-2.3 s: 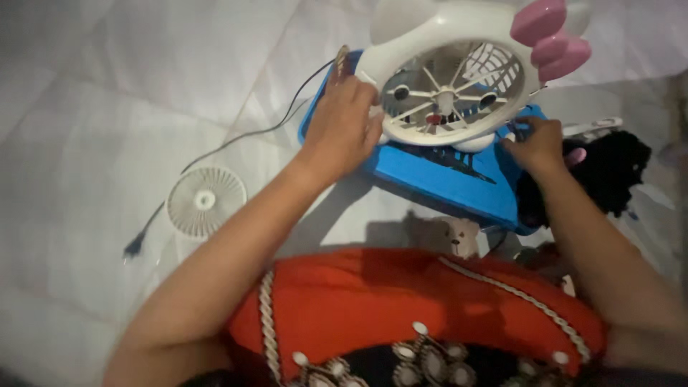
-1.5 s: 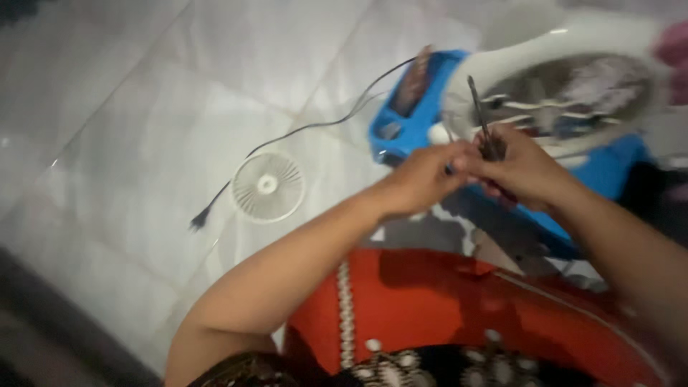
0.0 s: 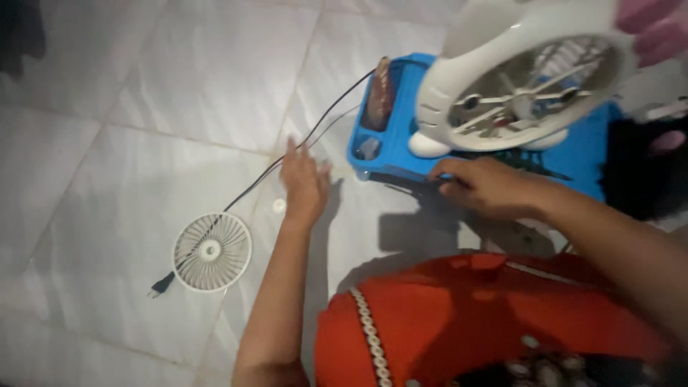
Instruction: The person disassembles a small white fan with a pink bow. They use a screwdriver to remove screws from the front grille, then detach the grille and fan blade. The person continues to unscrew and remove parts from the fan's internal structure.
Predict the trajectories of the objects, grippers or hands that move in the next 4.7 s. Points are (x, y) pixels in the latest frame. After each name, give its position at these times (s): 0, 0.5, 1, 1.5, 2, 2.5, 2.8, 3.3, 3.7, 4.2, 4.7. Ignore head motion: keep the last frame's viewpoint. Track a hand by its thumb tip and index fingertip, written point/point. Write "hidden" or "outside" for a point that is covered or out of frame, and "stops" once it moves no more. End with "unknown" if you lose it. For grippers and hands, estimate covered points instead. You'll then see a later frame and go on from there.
white fan with pink bow: (525, 75) (539, 54) (457, 49) (468, 54) (530, 64) (531, 61) (464, 52) (479, 51) (486, 52) (506, 51) (517, 52)
purple-handled screwdriver: (443, 178) (568, 113) (554, 115) (561, 95) (597, 90) (592, 97) (576, 98) (548, 98) (545, 101) (567, 102) (571, 104)
left hand: (328, 167)/(304, 143) (483, 48)/outside (384, 49)/(365, 43) (408, 39)/(379, 32) (493, 45)/(440, 12) (478, 47)/outside (389, 57)/(320, 23) (403, 54)/(336, 12) (409, 56)/(344, 8) (433, 56)/(368, 0) (451, 65)/(393, 2)
right hand: (441, 190)/(433, 181) (583, 124)/(576, 127) (568, 137)/(556, 116) (573, 116)/(565, 95) (621, 109)/(613, 89) (613, 111)/(608, 103) (593, 121)/(596, 99) (569, 106)/(554, 103) (565, 110)/(550, 109) (588, 108)/(576, 104) (576, 130)/(578, 116)

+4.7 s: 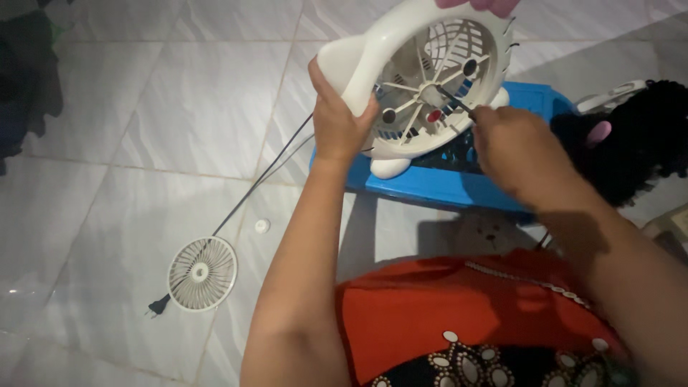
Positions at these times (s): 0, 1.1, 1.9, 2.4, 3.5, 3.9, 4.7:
white fan with pink bow: (419, 77) (436, 72) (441, 68) (440, 66) (443, 68) (443, 74) (440, 76)
purple-handled screwdriver: (471, 113) (487, 117) (508, 104) (498, 111) (491, 115) stops
left hand: (373, 93)/(313, 52) (405, 100)/(354, 49) (425, 106)/(385, 42) (414, 107)/(374, 46) (400, 105)/(359, 43) stops
right hand: (477, 133)/(479, 121) (487, 130)/(497, 121) (514, 121)/(514, 106) (503, 123)/(507, 129) (494, 131)/(500, 121) (498, 117)/(503, 135) (500, 124)/(507, 106)

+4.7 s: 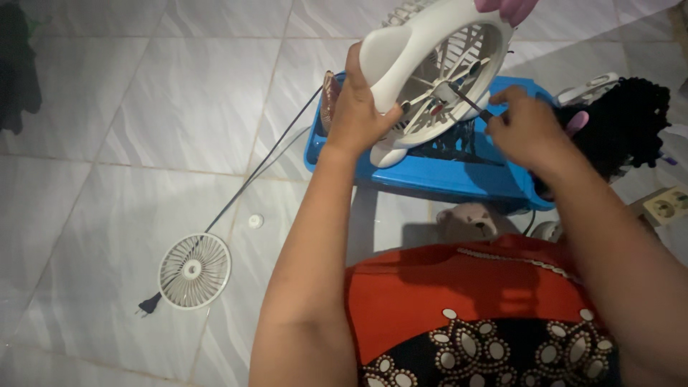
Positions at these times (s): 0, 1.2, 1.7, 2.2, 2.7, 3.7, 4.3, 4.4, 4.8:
purple-handled screwdriver: (484, 114) (473, 128) (474, 129) (475, 126) (474, 126) (468, 121) (477, 127) (483, 126) (482, 124)
left hand: (396, 103)/(359, 40) (427, 119)/(423, 111) (441, 122)/(446, 101) (422, 107)/(432, 106) (428, 100)/(447, 112) (470, 103)/(479, 114) (483, 109)/(488, 121) (488, 110)/(486, 128) (480, 118)/(484, 118)
right hand: (492, 118)/(499, 101) (479, 139)/(483, 115) (479, 140)/(480, 118) (476, 141)/(478, 119) (477, 142)/(481, 113) (476, 137)/(500, 108) (481, 155)/(504, 111) (479, 158)/(504, 110) (494, 134)/(502, 122)

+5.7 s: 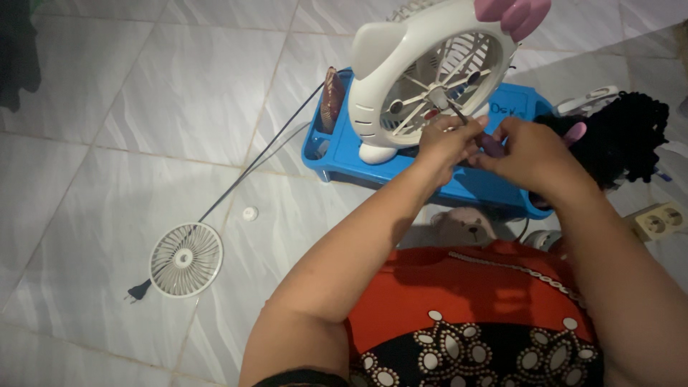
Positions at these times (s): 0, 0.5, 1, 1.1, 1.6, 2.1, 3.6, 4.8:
purple-handled screwdriver: (477, 134) (507, 98) (489, 87) (489, 85) (483, 84) (489, 96) (455, 142) (449, 132)
left hand: (482, 120)/(476, 125) (425, 53)/(422, 28) (368, 52)/(369, 46) (367, 52)/(369, 47) (363, 53)/(365, 48) (360, 54)/(361, 49) (382, 50)/(359, 21) (380, 51)/(358, 21)
right hand: (476, 164)/(500, 146) (475, 110)/(470, 114) (448, 88)/(448, 85) (447, 88)/(447, 85) (447, 90)/(453, 87) (459, 112)/(468, 112) (458, 155)/(466, 167) (448, 141)/(447, 149)

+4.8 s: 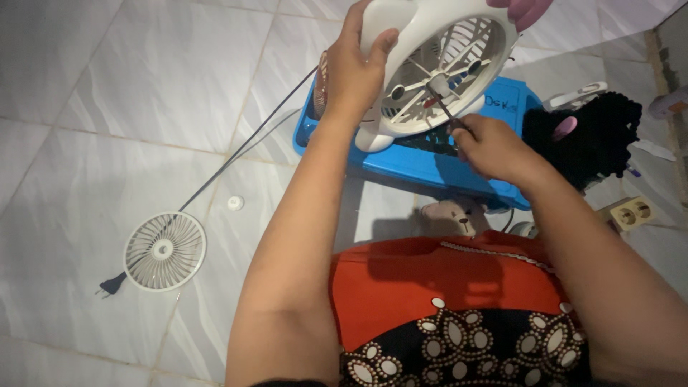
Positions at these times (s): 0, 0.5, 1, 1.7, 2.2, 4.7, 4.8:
white fan with pink bow: (434, 62) (433, 63) (434, 62) (432, 60) (432, 62) hidden (420, 64)
purple-handled screwdriver: (456, 123) (459, 117) (458, 117) (456, 117) (457, 115) (444, 85) (448, 91)
right hand: (455, 132)/(452, 140) (464, 127)/(452, 133) (462, 126)/(451, 133) (461, 125)/(450, 132) (462, 124)/(451, 131) (448, 96)/(443, 86) (452, 102)/(449, 92)

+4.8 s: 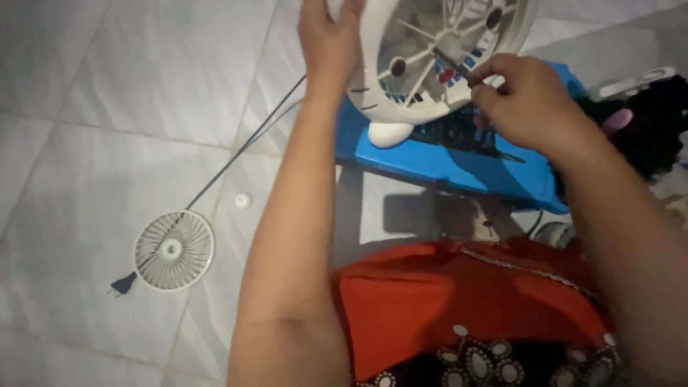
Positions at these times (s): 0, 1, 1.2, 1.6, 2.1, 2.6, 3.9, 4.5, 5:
white fan with pink bow: (439, 45) (459, 24) (459, 24) (459, 24) (459, 24) (459, 24) (464, 33) stops
purple-handled screwdriver: (472, 78) (465, 106) (459, 111) (471, 110) (478, 106) (489, 102) (505, 100) (497, 105) (504, 94)
left hand: outside (456, 77)/(453, 91) (460, 79)/(460, 87) (469, 80)/(464, 89) (467, 77)/(467, 78) outside (434, 33)/outside (434, 34)/outside (430, 33)/outside
right hand: (477, 92)/(473, 79) (483, 120)/(490, 75) (483, 123)/(483, 77) (471, 126)/(496, 92) (476, 132)/(496, 135) (490, 134)/(514, 124) (502, 110)/(528, 106) (496, 112)/(506, 116) (504, 103)/(520, 90)

